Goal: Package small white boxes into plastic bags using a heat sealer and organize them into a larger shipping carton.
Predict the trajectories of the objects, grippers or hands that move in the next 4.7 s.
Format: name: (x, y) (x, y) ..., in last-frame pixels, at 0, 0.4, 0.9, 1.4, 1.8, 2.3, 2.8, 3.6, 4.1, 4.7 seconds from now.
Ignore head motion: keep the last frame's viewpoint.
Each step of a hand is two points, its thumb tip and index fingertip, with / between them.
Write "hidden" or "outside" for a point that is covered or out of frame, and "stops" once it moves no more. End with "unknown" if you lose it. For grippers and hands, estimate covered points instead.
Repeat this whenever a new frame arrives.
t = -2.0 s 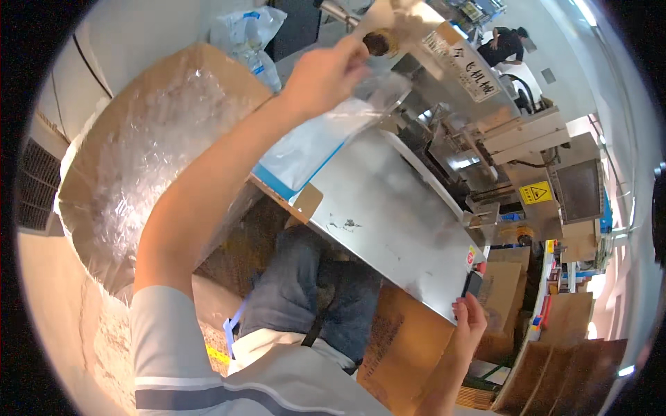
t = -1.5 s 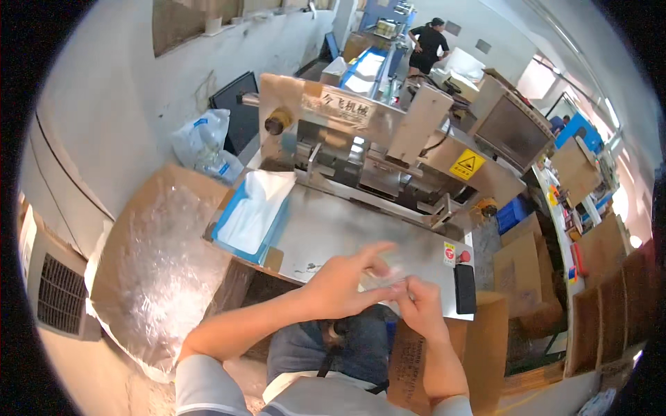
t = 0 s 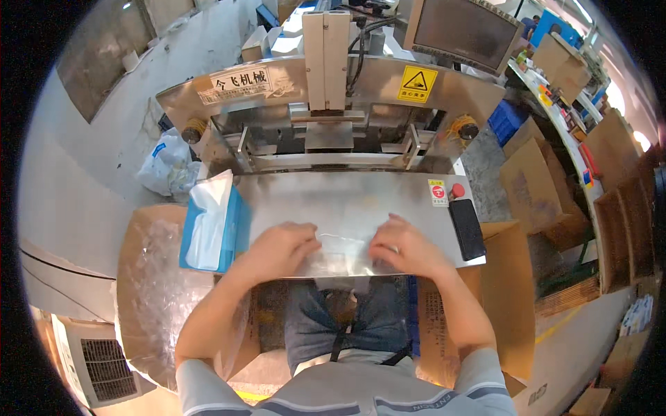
clear plastic bag: (341, 255) (329, 187) (331, 182) (326, 176) (326, 178) (331, 170) hidden hidden hidden hidden
white tissue pack: hidden hidden hidden hidden hidden (255, 185) (255, 185) (319, 210) (404, 248) (518, 350)
left hand: (320, 246)/(315, 242) (316, 163)/(311, 169) (325, 160)/(318, 144) (349, 238)/(330, 216) (348, 241)/(328, 218) (331, 234)/(299, 213) (326, 229)/(296, 209) (329, 196)/(311, 188) (318, 161)/(310, 162) (298, 164)/(300, 160)
right hand: (378, 254)/(381, 253) (356, 169)/(362, 171) (341, 164)/(343, 145) (344, 163)/(344, 142) (341, 154)/(344, 136) (340, 141)/(345, 124) (364, 175)/(369, 161) (362, 209)/(370, 189) (403, 268)/(403, 213) (503, 356)/(518, 348)

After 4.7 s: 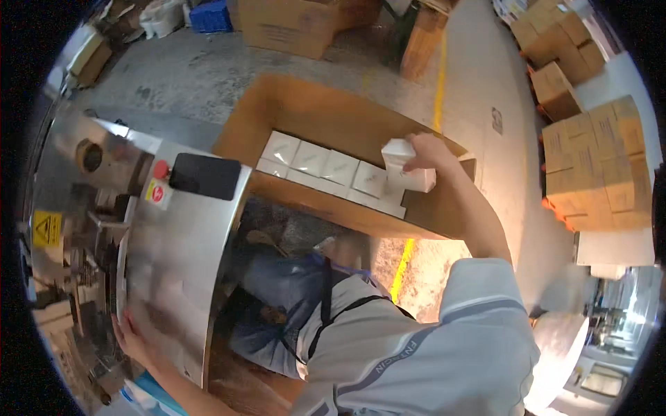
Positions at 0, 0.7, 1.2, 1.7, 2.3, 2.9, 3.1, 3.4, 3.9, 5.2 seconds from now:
white tissue pack: (408, 166) (392, 193) hidden hidden hidden hidden hidden hidden hidden hidden
clear plastic bag: hidden hidden hidden hidden (153, 375) (232, 373) (230, 369) (222, 352) (185, 339) (130, 297)
left hand: (126, 319)/(124, 312) (164, 414)/(157, 408) outside (146, 388)/(141, 389) (157, 386)/(152, 383) (214, 360)/(218, 359) (207, 369)/(193, 366) (217, 359)/(214, 356) (167, 349)/(172, 350) (163, 314)/(144, 311)
right hand: (412, 170)/(416, 146) (397, 206)/(396, 202) (351, 190)/(346, 189) (353, 153)/(349, 149) (193, 305)/(155, 281) (199, 355)/(193, 354) (217, 349)/(211, 344) (225, 334)/(220, 329) (176, 313)/(177, 304) (125, 285)/(110, 275)

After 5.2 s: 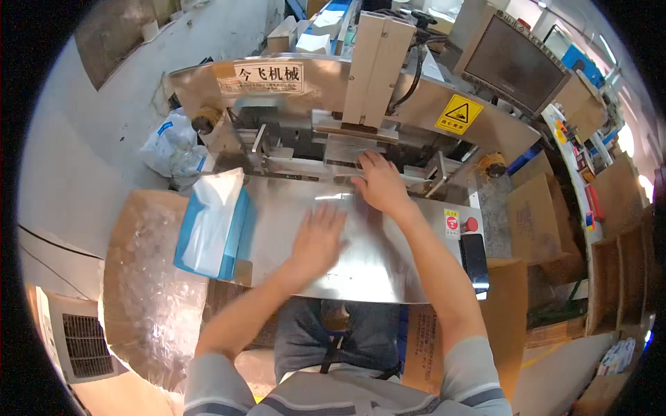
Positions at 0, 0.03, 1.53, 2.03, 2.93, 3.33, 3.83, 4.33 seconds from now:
white tissue pack: hidden hidden (344, 198) (344, 198) (398, 254) (431, 287) (506, 324) (456, 303)
left hand: (345, 232)/(339, 205) (350, 259)/(342, 229) (335, 263)/(311, 239) (333, 253)/(310, 230) (365, 236)/(367, 236) (422, 293)/(419, 246) (332, 179)/(319, 180) (313, 209)/(312, 191)
right hand: (358, 178)/(363, 155) (357, 178)/(363, 155) (370, 160)/(376, 142) (390, 213)/(392, 201) (404, 287)/(420, 257) (449, 291)/(445, 273) (517, 332)/(515, 328) (469, 307)/(461, 309)

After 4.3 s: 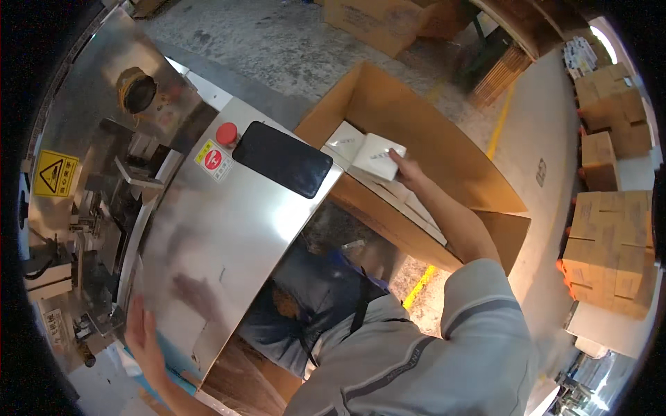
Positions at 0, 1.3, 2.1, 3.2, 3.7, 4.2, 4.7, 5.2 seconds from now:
white tissue pack: (378, 158) (365, 168) (334, 161) hidden hidden hidden hidden hidden
clear plastic bag: hidden hidden hidden hidden (114, 367) (263, 389) (257, 370) (215, 344)
left hand: (149, 312)/(141, 295) (158, 397)/(161, 401) (158, 399)/(159, 399) (115, 359)/(111, 355) (133, 379)/(124, 380) (235, 368)/(240, 367) (244, 366)/(223, 359) (203, 358)/(201, 352)
right hand: (394, 148)/(390, 155) (373, 170)/(371, 154) (340, 160)/(351, 147) (376, 130)/(374, 118) (210, 337)/(150, 313) (217, 359)/(213, 356) (250, 348)/(244, 345) (241, 332)/(240, 327)

